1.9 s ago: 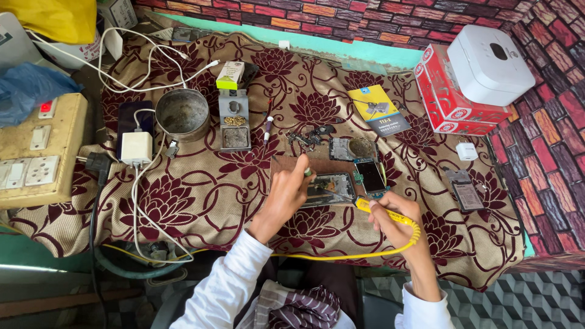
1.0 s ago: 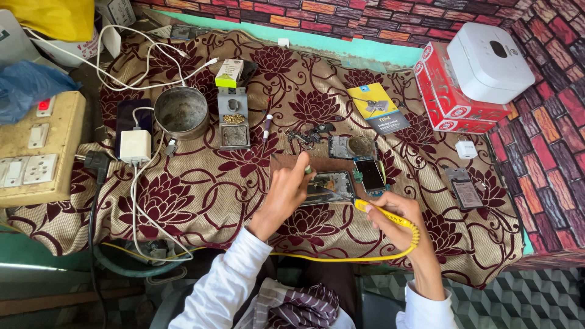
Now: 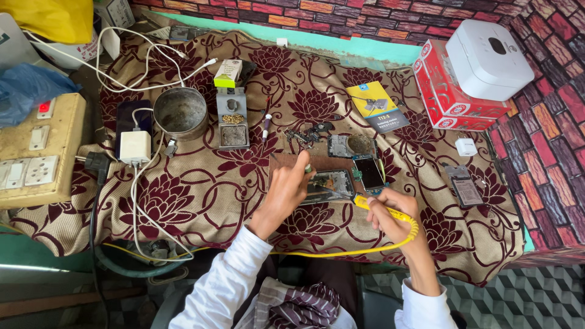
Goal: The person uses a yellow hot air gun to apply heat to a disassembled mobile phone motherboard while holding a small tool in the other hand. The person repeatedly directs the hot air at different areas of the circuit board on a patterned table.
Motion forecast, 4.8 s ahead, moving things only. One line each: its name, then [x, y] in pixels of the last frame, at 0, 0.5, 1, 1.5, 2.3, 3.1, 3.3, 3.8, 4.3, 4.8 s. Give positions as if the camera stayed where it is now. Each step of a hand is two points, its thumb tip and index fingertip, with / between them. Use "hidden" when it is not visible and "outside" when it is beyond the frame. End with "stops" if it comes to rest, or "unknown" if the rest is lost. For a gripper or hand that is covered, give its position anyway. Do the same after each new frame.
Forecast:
right hand: [371, 201]/[374, 212] [366, 210]/[369, 212] [372, 200]/[373, 212] [366, 207]/[369, 212] [370, 201]/[372, 212] [373, 199]/[373, 211] [372, 199]/[372, 212] [365, 199]/[366, 212] [377, 208]/[377, 215] [367, 213]/[369, 220]

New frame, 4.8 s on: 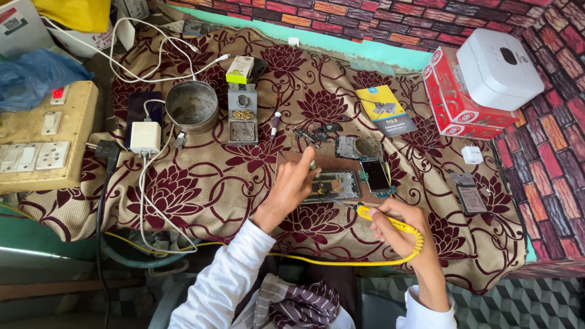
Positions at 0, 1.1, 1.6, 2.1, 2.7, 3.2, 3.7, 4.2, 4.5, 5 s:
yellow soldering iron: [374, 216] [383, 209] [377, 206] [377, 204] [378, 206] [384, 202] stops
small green-handled tool: [313, 165] [325, 160] [331, 159] [332, 159] [334, 159] [335, 159] hidden hidden hidden hidden
left hand: [314, 171]/[313, 156] [327, 162]/[325, 150] [330, 163]/[332, 146] [327, 163]/[337, 136] [330, 164]/[340, 136] [331, 164]/[341, 138] [331, 163]/[340, 137] [334, 165]/[344, 134] stops
right hand: [374, 214]/[376, 221] [382, 207]/[382, 213] [376, 203]/[376, 209] [379, 197]/[378, 212] [375, 207]/[375, 210] [389, 195]/[383, 207] [383, 200]/[381, 208] stops

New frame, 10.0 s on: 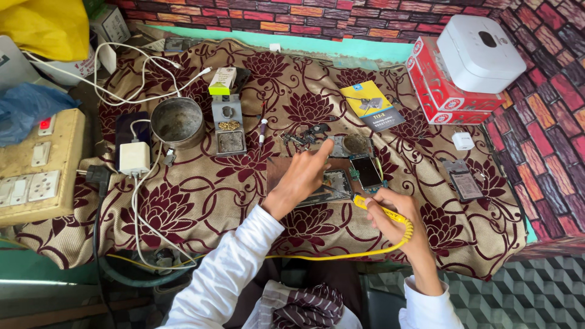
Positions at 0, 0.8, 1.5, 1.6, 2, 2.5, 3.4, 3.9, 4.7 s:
small green-handled tool: hidden [315, 167] [306, 173] [305, 175] [308, 167] [300, 170] [311, 170] stops
left hand: [321, 168]/[329, 139] [312, 174]/[317, 156] [308, 178]/[307, 160] [308, 180]/[307, 163] [312, 170]/[308, 159] [303, 172]/[299, 162] [307, 181]/[310, 151] stops

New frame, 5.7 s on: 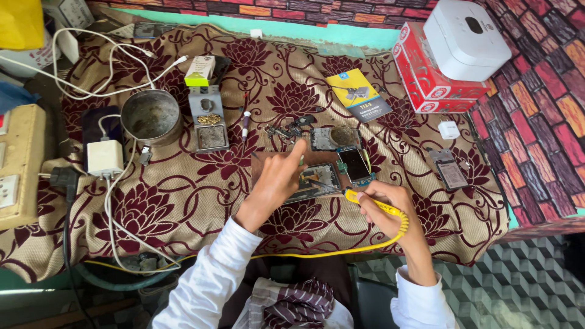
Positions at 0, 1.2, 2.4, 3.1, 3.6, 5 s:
yellow soldering iron: [361, 200] [362, 200] [363, 200] [362, 200] [360, 197] [348, 176]
right hand: [360, 198]/[363, 206] [361, 198]/[365, 205] [361, 200]/[365, 207] [363, 198]/[365, 204] [360, 195]/[363, 204] [342, 183]/[348, 183]

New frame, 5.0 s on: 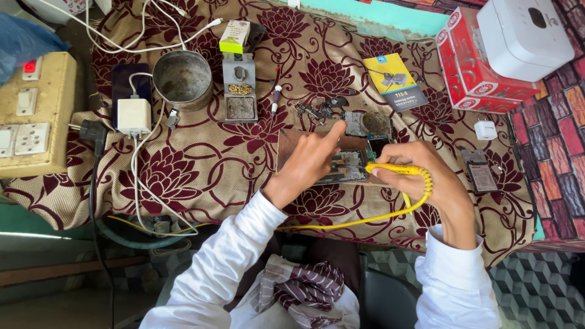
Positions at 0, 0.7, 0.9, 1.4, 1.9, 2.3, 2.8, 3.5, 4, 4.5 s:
yellow soldering iron: [383, 168] [388, 155] [385, 156] [386, 162] [386, 152] [387, 156] [387, 162] [390, 155] [382, 168] [392, 194]
right hand: [376, 174]/[382, 175] [388, 147]/[392, 163] [384, 154]/[390, 163] [381, 172]/[383, 168] [384, 144]/[390, 160] [383, 158]/[390, 160] [380, 172]/[382, 163] [389, 148]/[396, 161] [379, 171]/[383, 168] [396, 192]/[399, 192]

